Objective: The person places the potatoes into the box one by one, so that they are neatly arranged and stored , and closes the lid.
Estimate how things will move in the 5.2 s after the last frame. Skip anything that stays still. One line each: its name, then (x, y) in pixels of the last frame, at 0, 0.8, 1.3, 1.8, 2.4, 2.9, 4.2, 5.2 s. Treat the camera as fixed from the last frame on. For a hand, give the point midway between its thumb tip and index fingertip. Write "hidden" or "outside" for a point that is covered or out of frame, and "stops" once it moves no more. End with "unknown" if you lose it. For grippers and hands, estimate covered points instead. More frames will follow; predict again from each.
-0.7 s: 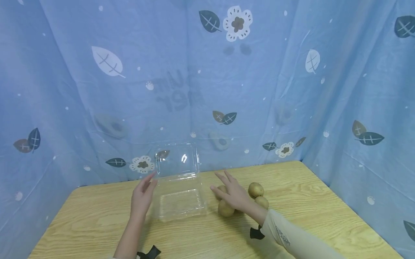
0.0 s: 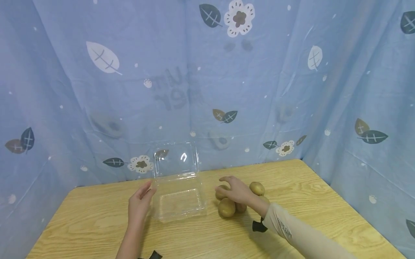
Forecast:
round yellow potato: (221, 193) (221, 192) (219, 192) (219, 191) (218, 191) (213, 179) (169, 194) (164, 196)
left hand: (152, 186) (150, 190) (151, 192) (152, 193) stops
right hand: (219, 185) (220, 190) (218, 190) (217, 191) (216, 190) (210, 180) (166, 196) (162, 196)

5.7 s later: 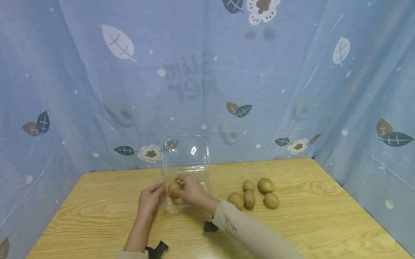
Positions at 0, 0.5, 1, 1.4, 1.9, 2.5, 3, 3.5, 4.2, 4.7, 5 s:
small yellow potato: (248, 186) (248, 186) (248, 186) (248, 186) (248, 186) (248, 186) (248, 184) (248, 183) (245, 180) (235, 175) (219, 172)
right hand: (174, 187) (181, 185) (203, 184) (229, 182) (245, 184) (247, 186) (246, 185) (244, 185) (243, 182) (233, 178) (217, 174)

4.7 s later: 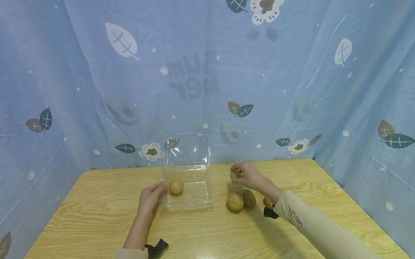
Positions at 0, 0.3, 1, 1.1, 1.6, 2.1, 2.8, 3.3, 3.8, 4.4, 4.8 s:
small yellow potato: (235, 175) (220, 171) (196, 178) (194, 180) (188, 184) stops
right hand: (234, 177) (218, 173) (193, 181) (192, 183) (186, 187) (184, 186) (185, 188) (187, 187) (193, 184) (223, 179) (248, 185)

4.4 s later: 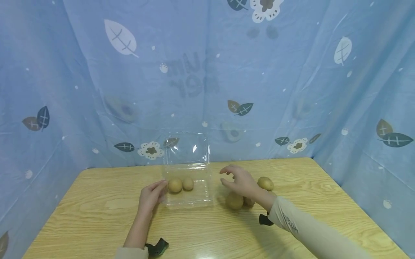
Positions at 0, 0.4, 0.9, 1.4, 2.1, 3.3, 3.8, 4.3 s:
round yellow potato: (270, 198) (270, 198) (270, 198) (270, 198) (270, 197) (224, 176) (205, 176) (199, 180)
right hand: (222, 178) (247, 184) (265, 193) (268, 196) (268, 198) (220, 179) (201, 180) (196, 182)

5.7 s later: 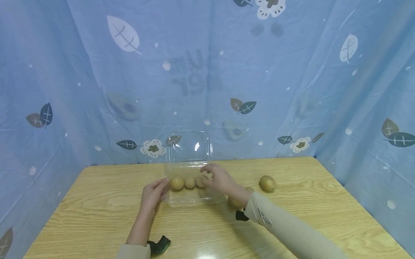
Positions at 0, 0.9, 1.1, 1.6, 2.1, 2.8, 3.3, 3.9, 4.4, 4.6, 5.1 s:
oblong brownish potato: (250, 191) (250, 191) (250, 191) (251, 195) (251, 195) (252, 196) (253, 189) (230, 181) (202, 178) (196, 179) (185, 187)
right hand: (201, 177) (241, 184) (246, 187) (249, 193) (250, 197) (251, 198) (252, 192) (229, 182) (199, 180) (193, 181) (182, 189)

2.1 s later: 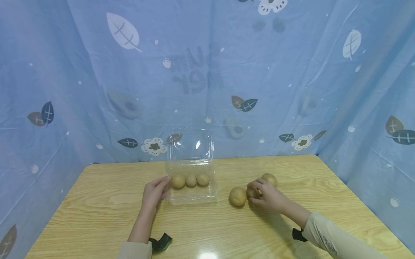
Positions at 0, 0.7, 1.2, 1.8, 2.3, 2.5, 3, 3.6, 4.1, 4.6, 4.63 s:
oblong brownish potato: (252, 193) (253, 194) (254, 187) (231, 179) (203, 176) (197, 177) (186, 185) (180, 188) (174, 190) stops
right hand: (251, 195) (252, 196) (253, 190) (230, 180) (200, 178) (194, 179) (183, 187) (177, 190) (176, 191) (181, 188) (182, 188)

